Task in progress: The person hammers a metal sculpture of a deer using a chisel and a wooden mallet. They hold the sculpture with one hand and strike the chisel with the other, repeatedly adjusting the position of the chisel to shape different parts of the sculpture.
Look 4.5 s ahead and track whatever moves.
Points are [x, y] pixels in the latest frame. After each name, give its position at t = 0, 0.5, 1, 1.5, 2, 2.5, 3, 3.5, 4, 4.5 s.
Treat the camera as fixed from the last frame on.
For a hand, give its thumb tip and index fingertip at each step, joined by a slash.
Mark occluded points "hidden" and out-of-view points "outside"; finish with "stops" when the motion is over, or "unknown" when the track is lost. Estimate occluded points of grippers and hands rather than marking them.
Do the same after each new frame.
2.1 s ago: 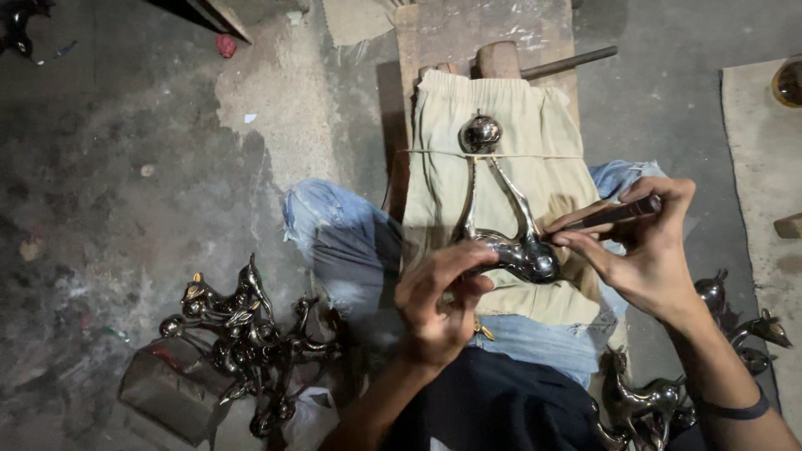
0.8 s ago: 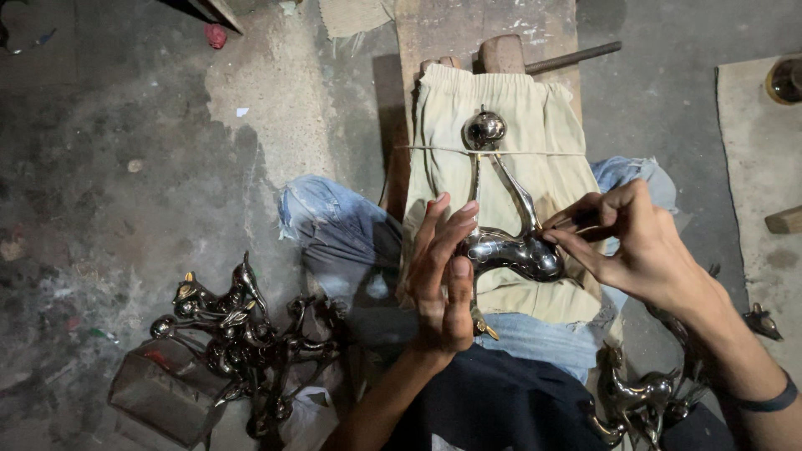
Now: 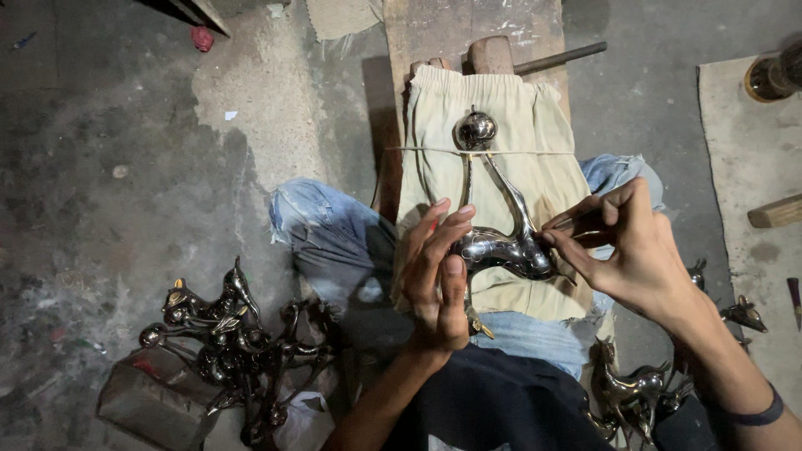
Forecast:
dark metal chisel: [584, 225] [586, 228] [590, 231] [590, 236] [601, 232] [553, 225] [546, 197] [576, 236] [590, 241] [578, 231]
flat wooden mallet stick: hidden hidden hidden hidden hidden hidden hidden [678, 229] [696, 240] [744, 222]
left hand: [456, 260]/[465, 222] [458, 258]/[472, 224] [460, 256]/[477, 227] [462, 256]/[482, 233] [472, 245]/[486, 222] [539, 214]/[573, 181] [553, 220]/[564, 181] [548, 249]/[586, 228] [556, 243]/[602, 234] [540, 225]/[588, 217]
right hand: [556, 235]/[611, 215] [557, 237]/[615, 221] [562, 240]/[619, 226] [559, 244]/[618, 233] [574, 231]/[630, 218] [574, 224]/[630, 182] [532, 220]/[535, 217] [642, 220]/[680, 207] [665, 242]/[700, 211] [692, 228]/[739, 193]

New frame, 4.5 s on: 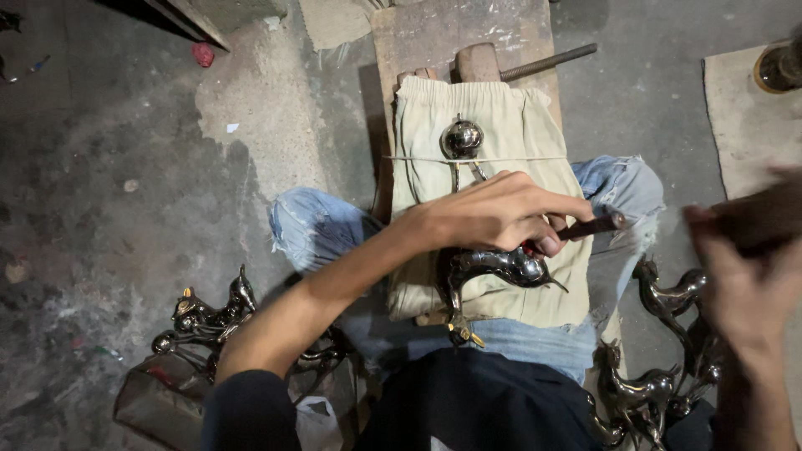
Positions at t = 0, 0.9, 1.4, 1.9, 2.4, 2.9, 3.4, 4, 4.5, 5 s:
dark metal chisel: [581, 231] [550, 215] [487, 179] [562, 227] [607, 253] [587, 253] [559, 266] [570, 265] stops
flat wooden mallet stick: [754, 219] [647, 194] [711, 181] hidden hidden hidden hidden hidden hidden hidden
shiny metal deer sculpture on ball: [491, 262] [491, 262] [491, 262] [491, 262] [502, 242] [494, 243] [491, 241] [496, 243] stops
left hand: [542, 226]/[591, 217] [535, 222]/[552, 216] [501, 200]/[501, 176] [557, 233]/[589, 205] [475, 242]/[481, 222] [431, 250]/[439, 235] [431, 251]/[442, 236] [445, 250]/[458, 236] [451, 244]/[465, 232] [448, 245]/[459, 230]
right hand: [700, 225]/[748, 189] [687, 205]/[685, 188] [662, 209]/[711, 177] [568, 265]/[585, 224] [583, 246]/[650, 236] [557, 258]/[614, 248] [531, 264]/[584, 272] [538, 257]/[593, 277] [541, 258]/[597, 277] [546, 268]/[604, 279]

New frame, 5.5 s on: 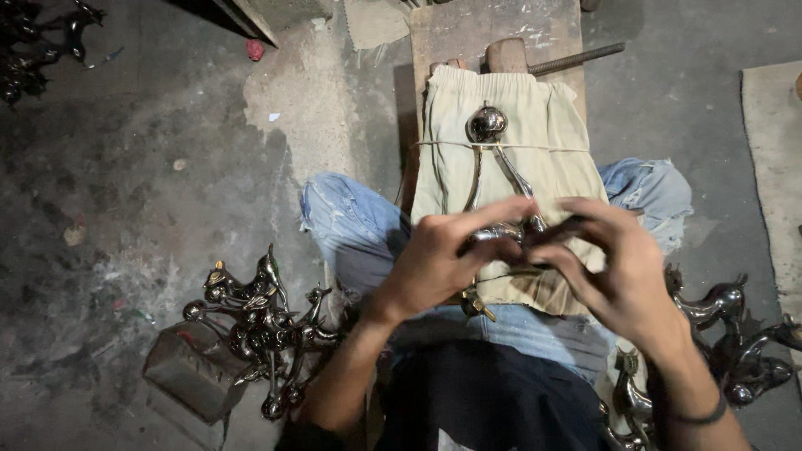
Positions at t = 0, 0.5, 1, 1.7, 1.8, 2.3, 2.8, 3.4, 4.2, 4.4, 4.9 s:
dark metal chisel: [555, 234] [503, 159] [530, 209] [608, 253] [613, 253] [614, 255] [608, 258] [596, 270] [509, 183] [512, 179] [519, 180]
flat wooden mallet stick: hidden hidden hidden [766, 262] [788, 269] outside [726, 266] [751, 297] [732, 214] [743, 147] [631, 112]
left hand: [505, 233]/[522, 198] [512, 189]/[520, 145] [544, 236]/[545, 217] [578, 248]/[617, 236] [582, 252]/[623, 236] [584, 253]/[625, 240] [587, 270]/[611, 256] [573, 260]/[609, 265] [514, 211]/[514, 185] [514, 205]/[517, 178] [518, 208]/[523, 179]
right hand: [547, 255]/[571, 202] [663, 176]/[670, 177] [589, 248]/[599, 225] [756, 252]/[778, 230] [770, 243]/[783, 231] [761, 281]/[771, 247] [757, 307]/[756, 253] [741, 315]/[749, 258] [690, 206]/[722, 189] [683, 175]/[708, 160] [606, 161]/[642, 122]

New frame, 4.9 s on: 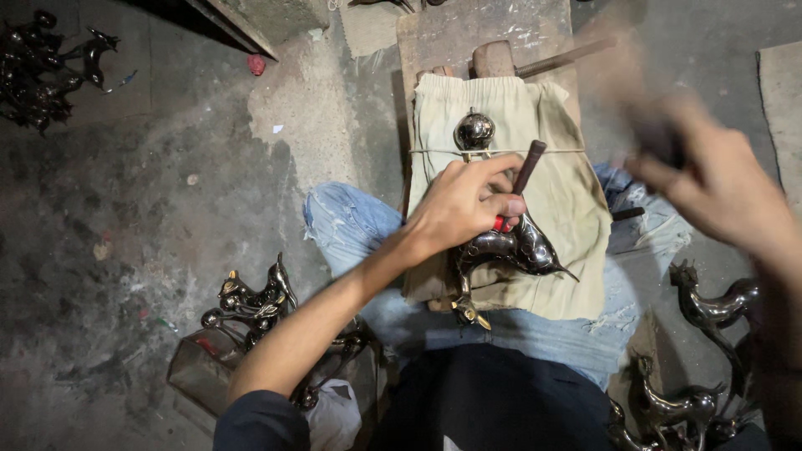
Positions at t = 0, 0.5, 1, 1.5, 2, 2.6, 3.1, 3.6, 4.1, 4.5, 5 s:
dark metal chisel: [523, 178] [536, 180] [552, 182] [559, 187] [578, 208] [590, 220] [590, 217] [559, 182] [522, 175] [501, 178] [490, 196]
flat wooden mallet stick: [639, 100] [623, 146] [694, 111] [726, 146] [668, 218] [721, 229] [733, 219] [655, 176] [644, 103] [594, 114] [525, 76]
left hand: [523, 206]/[528, 175] [530, 207]/[538, 168] [537, 213]/[555, 178] [538, 216]/[560, 186] [554, 231]/[586, 199] [555, 233]/[596, 222] [556, 226]/[601, 206] [539, 209]/[555, 174] [518, 198]/[524, 172] [507, 200]/[504, 181] [502, 211]/[497, 210]
right hand: [614, 153]/[651, 110] [642, 186]/[639, 124] [675, 194]/[680, 126] [664, 207]/[710, 148] [678, 271]/[693, 198] [677, 270]/[737, 229] [670, 264]/[729, 210] [661, 221]/[671, 148] [657, 169]/[654, 122] [620, 141]/[586, 81] [593, 128]/[544, 78]

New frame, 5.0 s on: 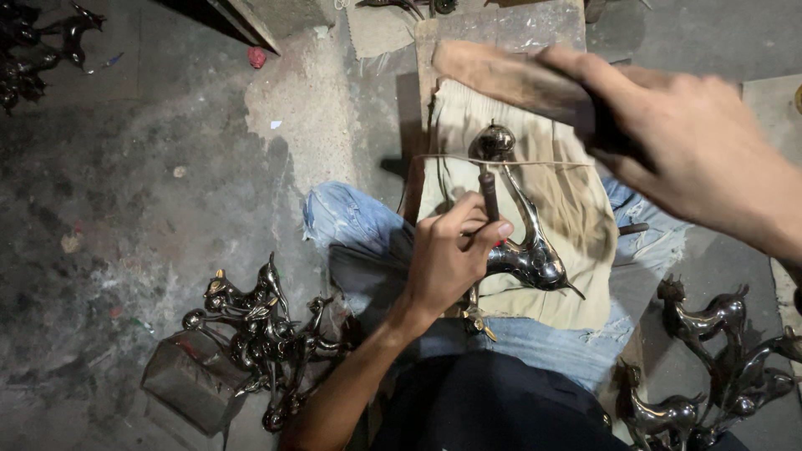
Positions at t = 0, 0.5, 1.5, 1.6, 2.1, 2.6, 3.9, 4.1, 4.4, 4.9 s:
dark metal chisel: [491, 205] [487, 225] [529, 198] [528, 197] [528, 199] [523, 211] [539, 201] [546, 207] [558, 212] [578, 234]
flat wooden mallet stick: [533, 91] [549, 186] [600, 164] [630, 114] [630, 95] [634, 115] [630, 125] [674, 122] [656, 197] [693, 243]
left hand: [503, 220]/[497, 220] [508, 233]/[496, 230] [530, 219]/[536, 190] [529, 220]/[536, 193] [528, 223]/[532, 198] [532, 228]/[519, 205] [538, 226]/[542, 193] [540, 230]/[547, 199] [543, 234]/[558, 198] [546, 251]/[583, 226]
right hand: [595, 146]/[550, 94] [649, 179]/[561, 142] [628, 191]/[628, 151] [622, 172]/[631, 129] [626, 169]/[625, 106] [641, 166]/[651, 83] [648, 168]/[634, 102] [660, 183]/[670, 110] [676, 240]/[669, 157] [664, 291]/[715, 222]

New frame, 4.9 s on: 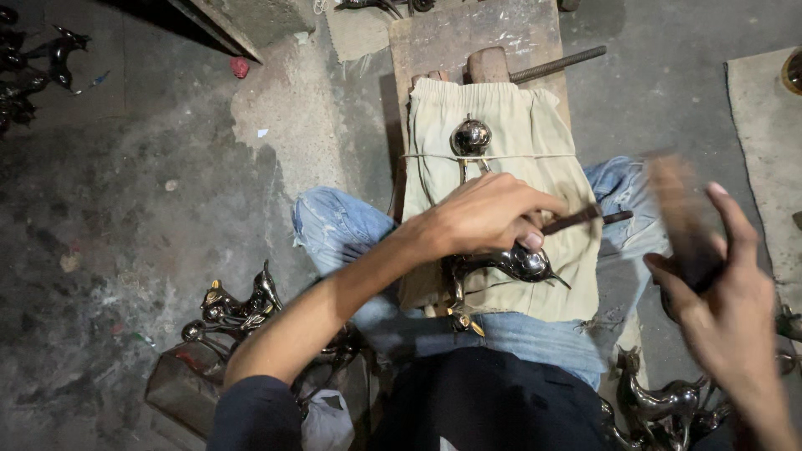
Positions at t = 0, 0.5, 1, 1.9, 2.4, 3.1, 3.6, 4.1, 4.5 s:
dark metal chisel: [566, 223] [570, 266] [516, 206] [530, 208] [507, 212] [492, 233] [510, 211] [522, 210] [537, 218]
flat wooden mallet stick: [683, 225] [634, 289] [678, 221] [651, 144] [568, 178] [554, 198] [626, 155] [610, 169] [632, 199]
left hand: [536, 242]/[571, 215] [526, 258]/[567, 259] [510, 221]/[523, 200] [514, 225]/[528, 201] [506, 231]/[511, 205] [496, 241]/[503, 231] [507, 229]/[517, 211] [527, 227]/[523, 208] [533, 233]/[545, 205]
right hand: [657, 276]/[703, 204] [624, 298]/[648, 285] [637, 250]/[684, 223] [619, 215]/[627, 142] [629, 204]/[599, 155] [636, 238]/[576, 156] [654, 190]/[649, 114] [635, 205]/[622, 129] [664, 236]/[646, 154]

